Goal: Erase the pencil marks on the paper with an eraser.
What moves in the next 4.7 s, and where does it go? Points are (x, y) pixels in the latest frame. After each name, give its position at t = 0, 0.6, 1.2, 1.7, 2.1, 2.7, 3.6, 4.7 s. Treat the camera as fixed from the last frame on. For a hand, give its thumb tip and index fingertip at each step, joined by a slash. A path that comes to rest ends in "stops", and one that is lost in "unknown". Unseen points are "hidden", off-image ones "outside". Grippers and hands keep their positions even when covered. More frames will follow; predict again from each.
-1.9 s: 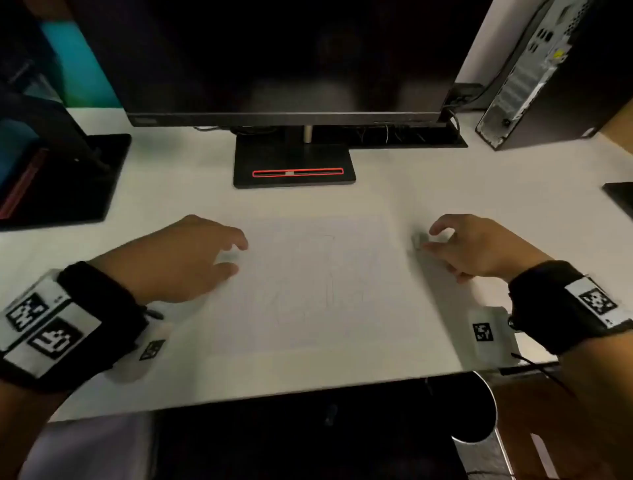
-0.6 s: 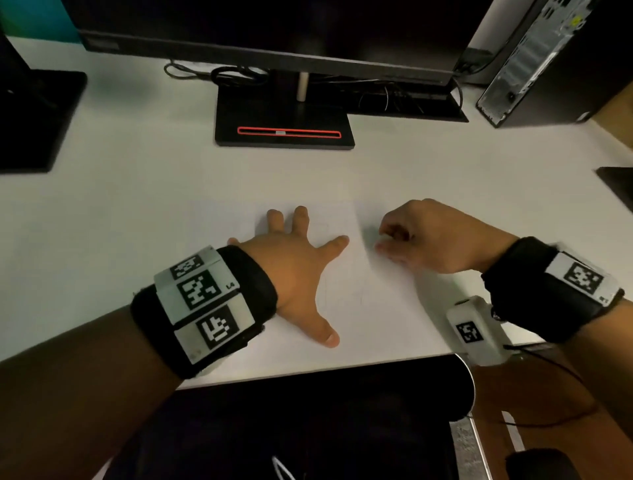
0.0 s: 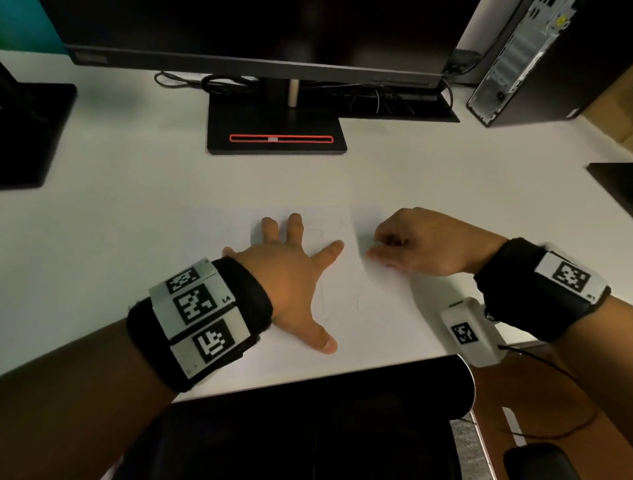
small white eraser: (376, 244) (377, 247) (376, 238) (369, 234) (367, 230) (358, 231) (349, 261) (371, 260)
right hand: (370, 249)/(399, 258) (372, 252)/(399, 261) (371, 241)/(400, 252) (365, 239)/(396, 249) (361, 233)/(389, 248) (352, 235)/(379, 248) (344, 266)/(378, 273) (364, 262)/(395, 273)

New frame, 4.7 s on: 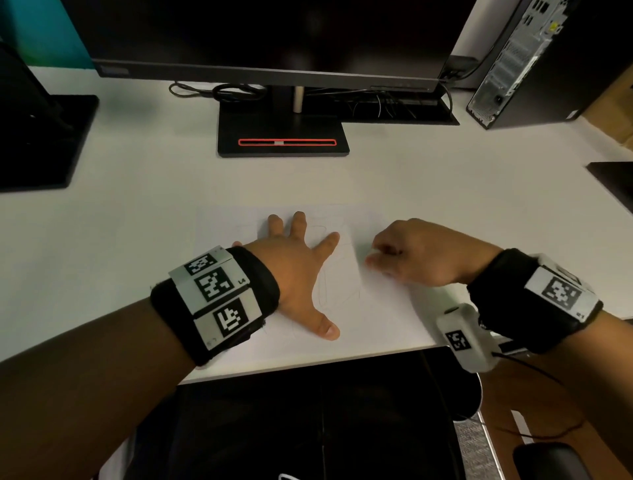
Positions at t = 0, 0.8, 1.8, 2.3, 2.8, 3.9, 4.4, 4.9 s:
small white eraser: (373, 253) (364, 281) (375, 275) (371, 307) (381, 300) (367, 301) (357, 304) (349, 318)
left hand: (333, 337)/(334, 233) (336, 337)/(346, 240) stops
right hand: (366, 255)/(395, 265) (357, 285)/(391, 291) (367, 279)/(398, 288) (365, 310)/(396, 316) (374, 305)/(405, 312) (360, 305)/(389, 312) (348, 311)/(380, 317) (345, 322)/(373, 328)

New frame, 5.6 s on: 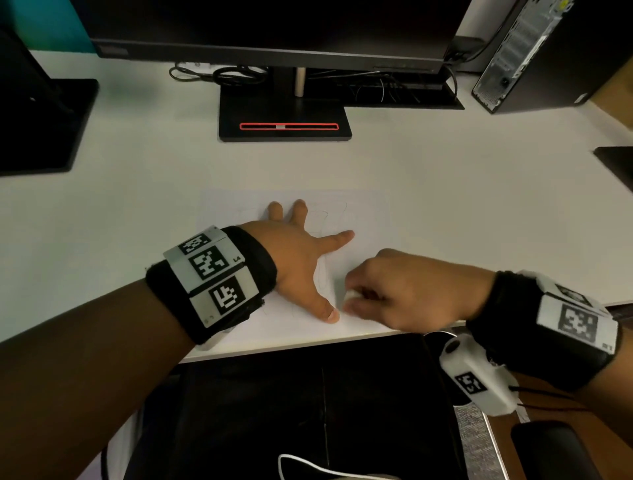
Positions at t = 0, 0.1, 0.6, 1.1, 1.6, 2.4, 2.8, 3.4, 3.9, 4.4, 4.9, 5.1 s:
small white eraser: (351, 296) (365, 264) (350, 277) (362, 244) (350, 254) (353, 259) (356, 251) (350, 235) (358, 210) (352, 213) (350, 218) (362, 202)
left hand: (339, 319)/(351, 228) (338, 319)/(350, 228) (338, 318)/(349, 229) (338, 320)/(347, 231) (334, 321)/(341, 218) (333, 321)/(323, 217) stops
right hand: (346, 300)/(377, 304) (356, 271)/(388, 276) (345, 282)/(377, 286) (356, 250)/(384, 258) (343, 258)/(375, 265) (345, 267)/(378, 270) (350, 255)/(384, 258) (347, 239)/(379, 245) (351, 214)/(381, 224) (348, 216)/(378, 226) (349, 220)/(379, 228) (357, 206)/(383, 218)

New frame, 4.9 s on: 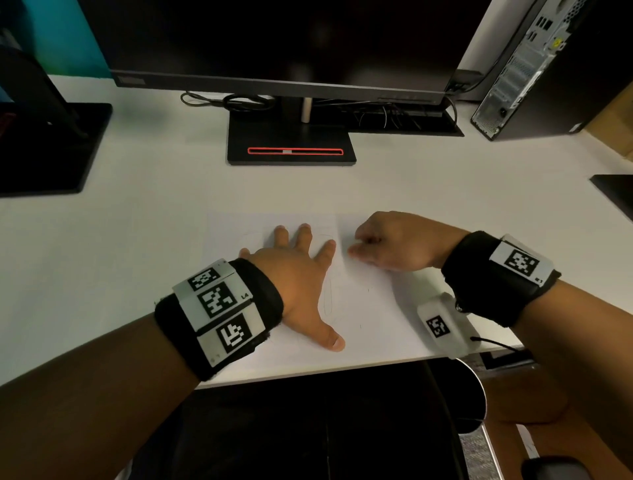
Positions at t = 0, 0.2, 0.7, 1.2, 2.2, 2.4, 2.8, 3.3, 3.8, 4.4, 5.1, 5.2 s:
small white eraser: (355, 242) (367, 227) (364, 223) (343, 240) (356, 238) (354, 226) (352, 222) (347, 226) (347, 220) (340, 224) (335, 211) (328, 223)
left hand: (339, 348)/(329, 242) (340, 348)/(329, 242) (339, 347)/(330, 242) (339, 348)/(328, 243) (340, 349)/(319, 239) (339, 349)/(318, 239) (339, 348)/(319, 240) (338, 349)/(319, 239) (323, 306)/(303, 230) stops
right hand: (354, 244)/(384, 253) (362, 231)/(387, 244) (359, 228)/(384, 240) (342, 242)/(372, 251) (351, 242)/(381, 247) (350, 230)/(377, 239) (349, 227)/(373, 237) (344, 228)/(369, 238) (344, 223)/(367, 232) (337, 228)/(363, 231) (332, 215)/(356, 222) (326, 224)/(353, 230)

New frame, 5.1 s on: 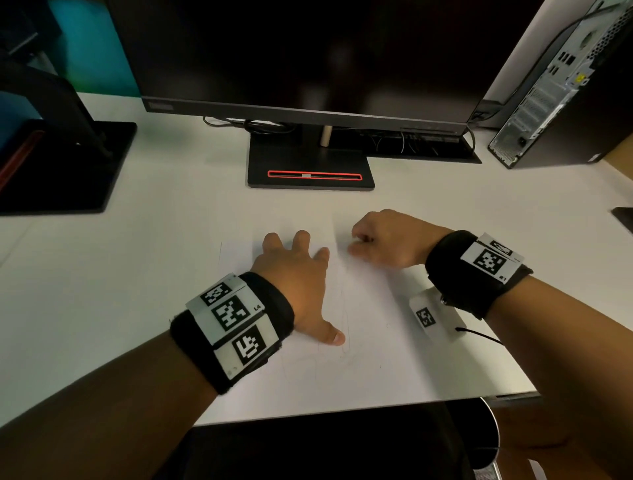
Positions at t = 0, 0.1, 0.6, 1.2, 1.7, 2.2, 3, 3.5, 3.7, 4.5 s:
small white eraser: (355, 240) (348, 252) (344, 252) (339, 258) (347, 245) (359, 248) (371, 318) (370, 328) (433, 270) (341, 272)
left hand: (339, 339)/(321, 252) (340, 339)/(322, 253) (340, 338)/(321, 252) (340, 339)/(321, 253) (340, 338)/(321, 252) (338, 341)/(322, 251) (312, 365)/(319, 259) (314, 363)/(319, 253) (304, 379)/(317, 258) (306, 376)/(311, 246)
right hand: (351, 245)/(376, 253) (346, 253)/(373, 261) (339, 254)/(368, 262) (334, 262)/(362, 270) (341, 252)/(365, 261) (354, 250)/(381, 256) (368, 323)/(367, 338) (373, 326)/(369, 338) (435, 271)/(427, 277) (343, 271)/(324, 298)

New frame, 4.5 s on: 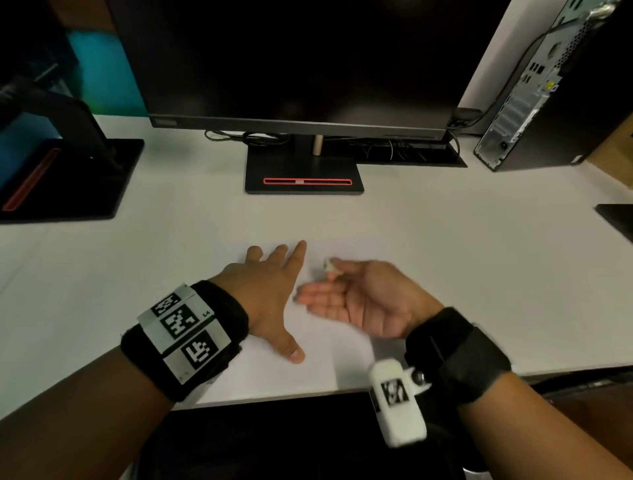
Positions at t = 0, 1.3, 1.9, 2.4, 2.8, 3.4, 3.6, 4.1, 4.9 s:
small white eraser: (329, 265) (378, 309) (372, 333) (366, 333) (352, 354) (349, 348) (345, 349) (356, 315) (356, 305)
left hand: (298, 361)/(302, 243) (319, 382)/(333, 273) stops
right hand: (331, 265)/(313, 289) (375, 310)/(405, 322) (369, 332)/(399, 350) (363, 335)/(398, 354) (352, 351)/(384, 368) (348, 344)/(380, 364) (344, 345)/(375, 367) (353, 319)/(382, 337) (353, 310)/(381, 324)

